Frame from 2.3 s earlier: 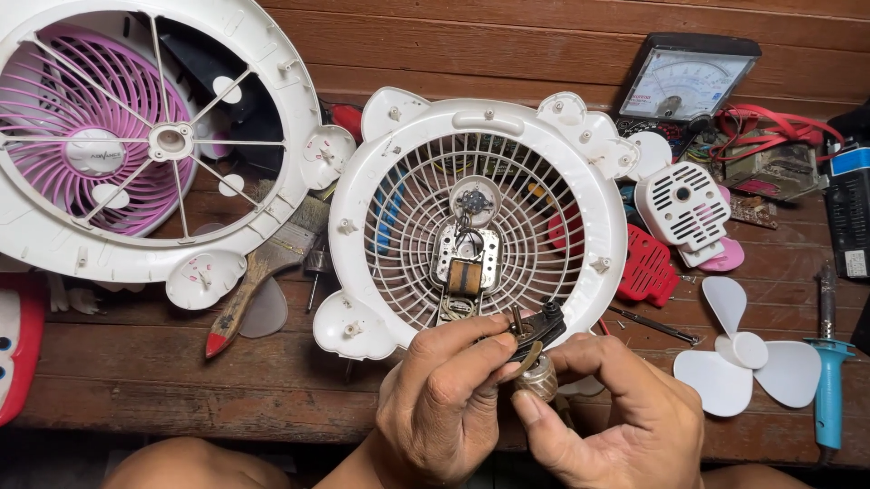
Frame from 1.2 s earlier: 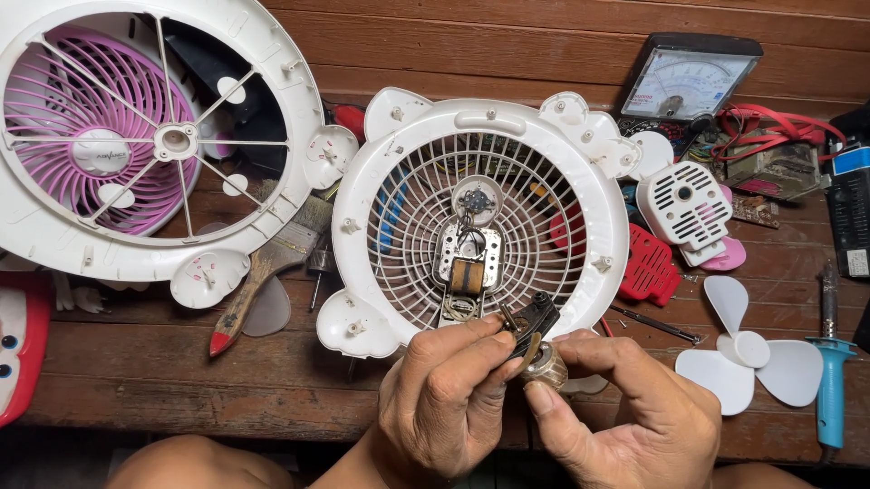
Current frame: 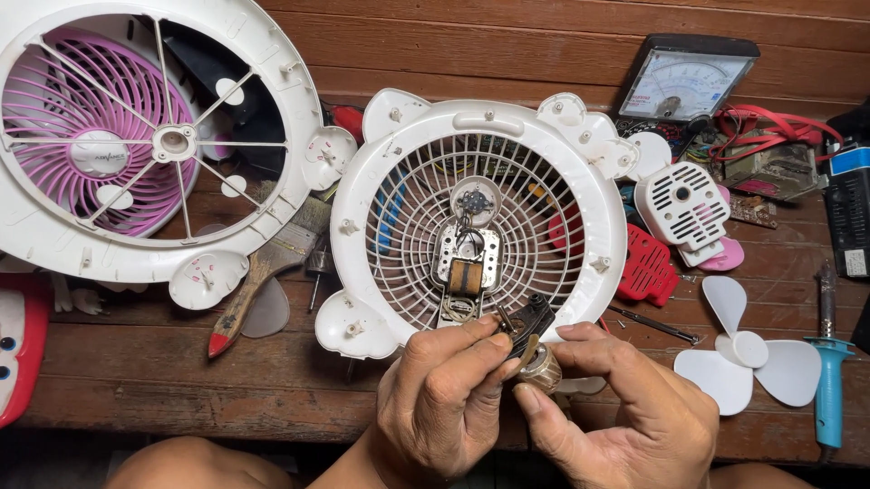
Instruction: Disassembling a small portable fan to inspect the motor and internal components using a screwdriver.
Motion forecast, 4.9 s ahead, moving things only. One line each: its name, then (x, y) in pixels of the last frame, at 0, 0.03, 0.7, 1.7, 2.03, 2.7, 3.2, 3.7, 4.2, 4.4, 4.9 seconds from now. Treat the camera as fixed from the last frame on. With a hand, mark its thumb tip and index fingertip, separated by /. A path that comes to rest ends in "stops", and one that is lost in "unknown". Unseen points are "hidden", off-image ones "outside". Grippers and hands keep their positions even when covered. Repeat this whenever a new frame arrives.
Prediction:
left hand: (506, 364)/(495, 342) (507, 364)/(497, 341) (503, 355)/(493, 336) (505, 341)/(484, 326) (500, 348)/(486, 330) (500, 332)/(483, 321) (497, 332)/(480, 318) (494, 330)/(478, 319) (493, 330)/(477, 319) (495, 332)/(479, 317) (496, 340)/(482, 322)
right hand: (524, 379)/(556, 346) (526, 380)/(556, 347) (522, 370)/(565, 337) (524, 369)/(572, 328) (524, 367)/(570, 333) (520, 364)/(558, 341) (522, 364)/(558, 341) (526, 369)/(562, 344) (521, 372)/(561, 344) (524, 367)/(561, 336) (529, 366)/(569, 341)

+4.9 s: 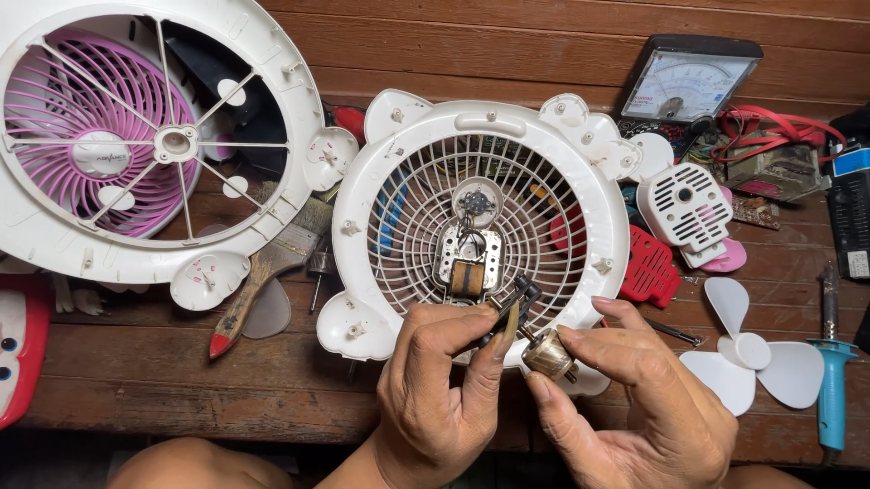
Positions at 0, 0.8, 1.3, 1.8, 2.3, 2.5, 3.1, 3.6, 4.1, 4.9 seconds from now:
metal motor rotor with black bearing bracket: (537, 340) (548, 338) (748, 304) (644, 335) (633, 336) (638, 334) stops
left hand: (500, 338)/(486, 320) (539, 369)/(501, 325) (560, 405)/(526, 322) (533, 350)/(494, 270) (360, 251)/(371, 239) (343, 260)/(358, 244) (316, 248)/(292, 242) (354, 245)/(319, 228) (369, 257)/(338, 212) (381, 259)/(347, 221)
right hand: (533, 365)/(573, 339) (550, 367)/(604, 314) (728, 331)/(800, 260) (660, 355)/(649, 302) (652, 361)/(633, 295) (658, 352)/(653, 291) (641, 313)/(644, 264) (607, 278)/(616, 248) (617, 270)/(605, 262) (662, 230)/(716, 168)

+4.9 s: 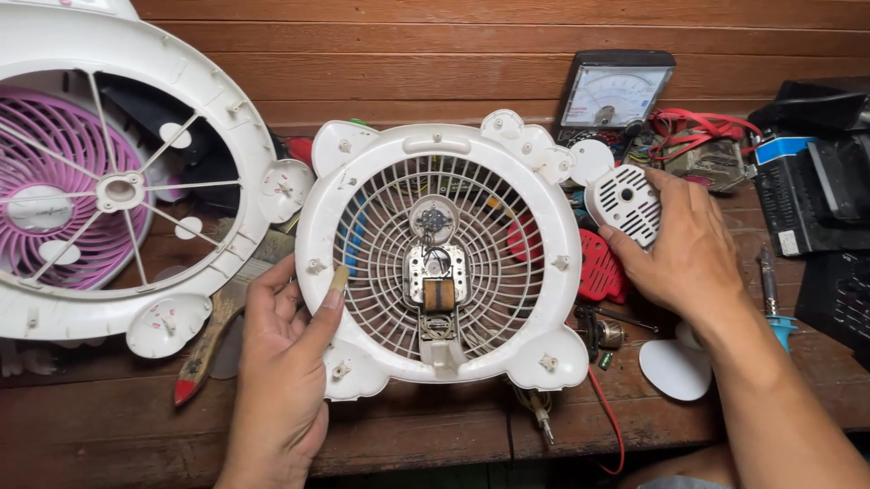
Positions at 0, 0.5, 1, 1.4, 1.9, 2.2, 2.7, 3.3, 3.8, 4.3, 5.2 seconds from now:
white cat-shaped fan housing with grille and motor: (438, 253) (439, 257) (439, 263) (442, 276) (442, 279) (442, 277) (443, 279) (446, 278) (426, 284) (453, 292) (459, 293)
white slotted motor cover: (629, 205) (655, 196) (683, 183) (497, 286) (448, 276) (446, 278) (446, 284) (456, 269) (477, 256) (477, 270) (498, 266)
left hand: (340, 293)/(305, 257) (319, 275)/(313, 264) (337, 300)/(338, 294) (377, 361)/(358, 342) (416, 378)/(384, 364) (417, 381)/(388, 371) (420, 380)/(389, 371) (421, 392)/(396, 374) (328, 315)/(308, 258) (385, 361)/(365, 317) (379, 358)/(378, 318)
right hand: (610, 233)/(651, 172) (630, 217)/(682, 162) (655, 226)/(723, 175) (496, 312)/(535, 241) (441, 309)/(459, 238) (439, 313)/(459, 241) (436, 318)/(458, 242) (449, 307)/(472, 229) (482, 295)/(493, 210) (485, 312)/(486, 213) (513, 283)/(488, 227)

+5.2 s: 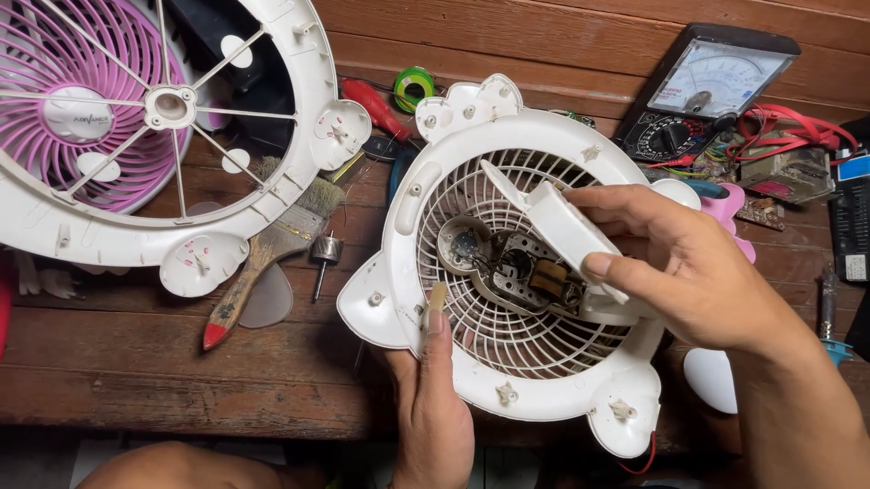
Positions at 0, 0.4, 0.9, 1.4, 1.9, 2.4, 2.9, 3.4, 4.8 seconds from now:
white cat-shaped fan housing with grille and motor: (523, 265) (523, 264) (524, 265) (525, 262) (525, 262) (534, 253) (537, 254) (534, 253) (523, 277)
white slotted motor cover: (574, 242) (546, 248) (532, 257) (538, 250) (541, 251) (563, 230) (563, 235) (551, 233) (583, 236)
left hand: (431, 322)/(425, 280) (441, 326)/(416, 287) (442, 327)/(426, 288) (446, 332)/(402, 298) (450, 325)/(401, 283) (470, 324)/(432, 266) (476, 325)/(436, 269) (474, 328)/(429, 270) (446, 379)/(458, 385)
right hand: (592, 262)/(567, 197) (556, 295)/(555, 199) (540, 311)/(546, 201) (542, 296)/(552, 193) (544, 296)/(556, 198) (587, 250)/(574, 180) (587, 244)/(573, 187) (574, 254)/(561, 183) (592, 289)/(628, 191)

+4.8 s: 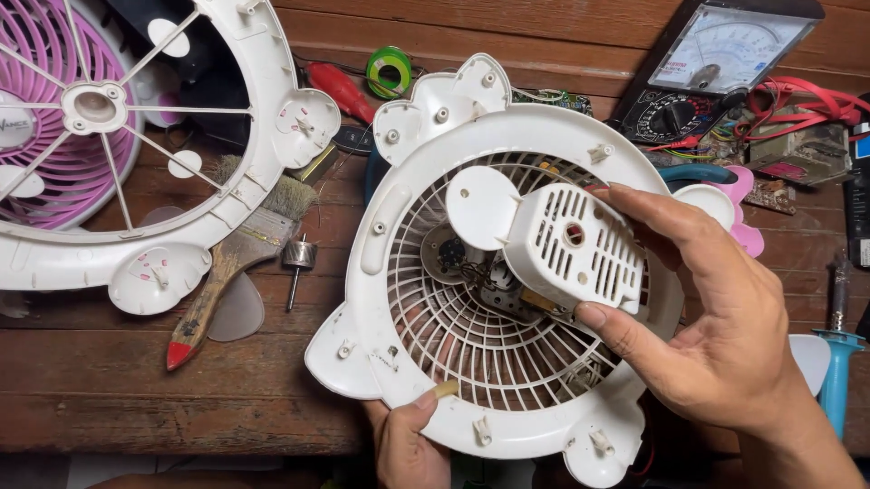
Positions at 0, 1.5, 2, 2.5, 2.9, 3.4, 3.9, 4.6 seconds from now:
white slotted motor cover: (575, 249) (553, 239) (555, 243) (550, 254) (544, 266) (540, 267) (541, 270) (529, 277)
left hand: (433, 393)/(445, 400) (484, 372)/(403, 284) (478, 372)/(420, 296) (475, 370)/(415, 289) (479, 368)/(443, 295) (474, 368)/(424, 293) (477, 376)/(437, 309) (472, 388)/(414, 313)
right hand: (586, 308)/(627, 197) (582, 261)/(568, 182) (581, 266)/(572, 181) (572, 296)/(563, 197) (559, 313)/(558, 196) (556, 321)/(551, 215) (565, 326)/(546, 228) (539, 329)/(528, 226)

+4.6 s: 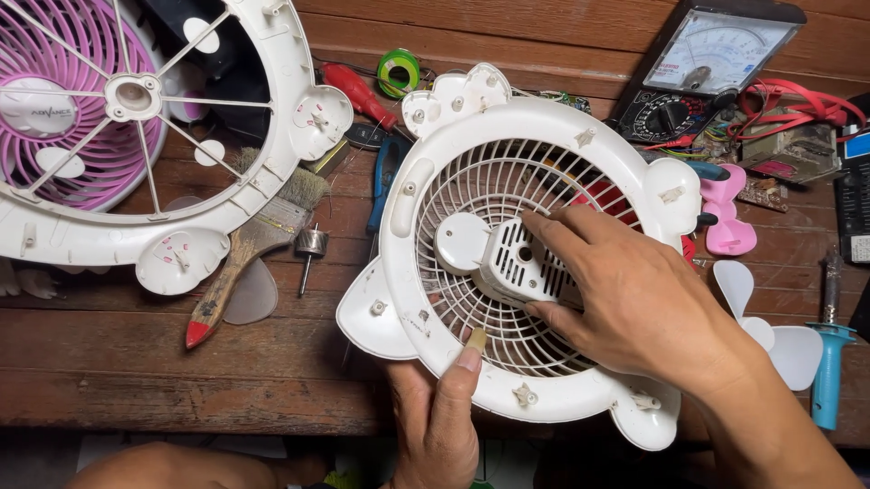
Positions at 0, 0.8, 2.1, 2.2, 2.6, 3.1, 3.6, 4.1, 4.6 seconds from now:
white cat-shaped fan housing with grille and motor: (525, 258) (510, 268) (530, 277) (530, 277) (530, 277) (530, 269) (525, 270) (522, 269) (544, 267)
white slotted motor cover: (527, 262) (533, 273) (538, 284) (538, 284) (538, 284) (529, 280) (540, 272) (541, 273) (581, 277)
blue-handled screwdriver: (379, 204) (379, 204) (379, 204) (379, 204) (379, 204) (379, 204) (380, 211) (380, 218) (508, 239)
left hand: (473, 358)/(418, 291) (396, 345)/(370, 286) (176, 157)/(205, 101) (212, 165)/(238, 108) (277, 260)/(291, 226) (304, 343)/(341, 293) (335, 323)/(336, 282) (294, 286)/(305, 270) unknown
right hand: (537, 309)/(526, 211) (776, 229)/(797, 185) (681, 334)/(686, 300) (679, 333)/(679, 300) (673, 330)/(689, 307) (693, 268)/(692, 266) (623, 289)/(700, 211) (627, 295)/(703, 208) (677, 303)/(749, 213)

